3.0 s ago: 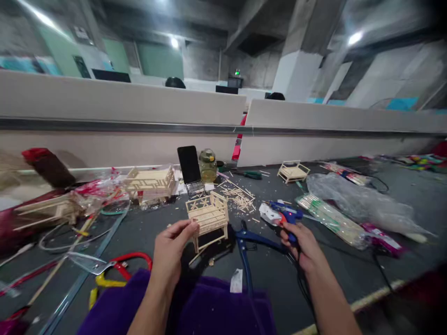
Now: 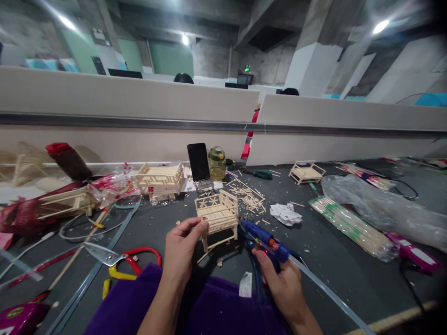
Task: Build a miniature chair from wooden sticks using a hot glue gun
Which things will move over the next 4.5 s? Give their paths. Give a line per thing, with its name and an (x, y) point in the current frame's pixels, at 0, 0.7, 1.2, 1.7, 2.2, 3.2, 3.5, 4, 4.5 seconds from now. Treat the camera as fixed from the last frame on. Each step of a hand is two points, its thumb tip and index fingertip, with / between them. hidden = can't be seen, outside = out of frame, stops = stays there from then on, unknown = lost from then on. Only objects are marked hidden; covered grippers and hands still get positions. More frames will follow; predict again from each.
blue hot glue gun: (267, 245) (269, 244) (272, 242) (274, 234) (273, 234) (272, 232) (272, 232) (270, 241) hidden
right hand: (258, 252)/(255, 245) (260, 252)/(255, 247) (262, 253)/(258, 261) (270, 242)/(259, 245) (271, 241)/(257, 245) (268, 239)/(258, 245) (267, 240)/(257, 245) (259, 252)/(256, 260) unknown

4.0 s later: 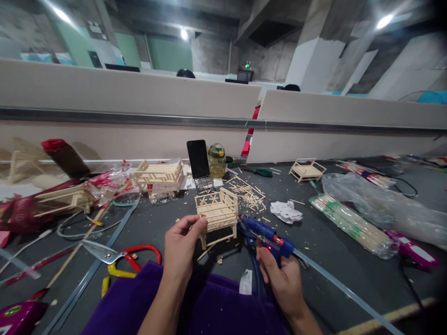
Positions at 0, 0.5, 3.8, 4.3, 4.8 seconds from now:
left hand: (207, 218)/(205, 218) (207, 219)/(205, 219) (210, 221)/(208, 209) stops

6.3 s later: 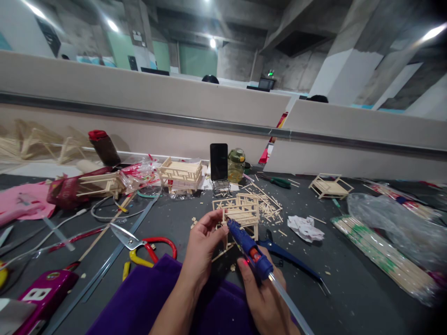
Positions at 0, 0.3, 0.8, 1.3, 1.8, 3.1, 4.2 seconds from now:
blue hot glue gun: (251, 250) (251, 250) (251, 251) (252, 250) (255, 251) (261, 249) (259, 245)
right hand: (244, 262)/(244, 253) (243, 261)/(244, 252) (243, 262)/(245, 252) (245, 261)/(244, 255) (247, 261)/(246, 253) (251, 261)/(250, 249) (254, 257)/(249, 250)

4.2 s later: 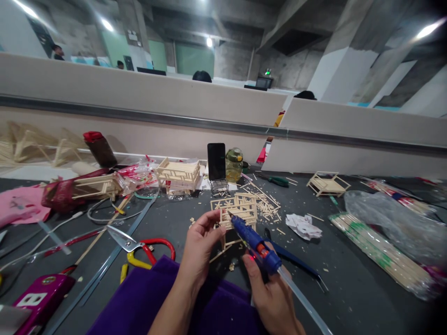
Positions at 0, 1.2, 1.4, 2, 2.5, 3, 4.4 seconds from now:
blue hot glue gun: (257, 245) (321, 230) (317, 230) (322, 236) stops
right hand: (252, 257)/(247, 250) (312, 224)/(312, 240) (312, 230)/(318, 251) (244, 213)/(237, 213) (237, 213)/(233, 213) (238, 212)/(233, 211) (272, 204)/(267, 203)

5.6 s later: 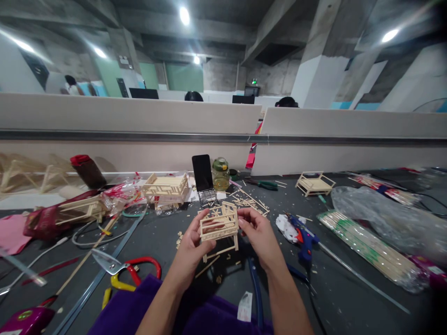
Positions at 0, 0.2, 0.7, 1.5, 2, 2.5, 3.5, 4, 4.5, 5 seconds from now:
left hand: (218, 239)/(208, 208) (218, 240)/(208, 208) (218, 239)/(209, 209) (209, 237)/(204, 219) (210, 238)/(205, 220) (210, 237)/(205, 220) (210, 237)/(205, 220) (210, 237)/(205, 219) (209, 237)/(205, 220) (214, 236)/(205, 213)
right hand: (238, 220)/(235, 214) (238, 219)/(235, 214) (238, 219)/(235, 213) (234, 219)/(230, 219) (219, 223)/(217, 224) (219, 223)/(218, 222) (220, 221)/(218, 222) (220, 221)/(219, 223) (233, 217)/(227, 214) (234, 233)/(236, 214)

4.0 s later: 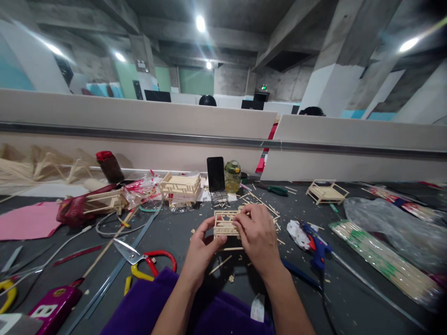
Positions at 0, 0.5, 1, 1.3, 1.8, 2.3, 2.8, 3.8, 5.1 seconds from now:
left hand: (229, 234)/(222, 218) (228, 235)/(222, 219) (232, 234)/(222, 211) (237, 232)/(226, 206) (236, 234)/(225, 207) (236, 234)/(225, 208) (234, 232)/(226, 208) (235, 225)/(226, 210) (234, 224)/(225, 211)
right hand: (237, 220)/(236, 222) (251, 217)/(245, 214) (251, 233)/(252, 215) (251, 233)/(251, 217) (249, 232)/(248, 219) (250, 233)/(250, 218) (247, 228)/(251, 219) (246, 232)/(250, 219) (246, 232)/(249, 219)

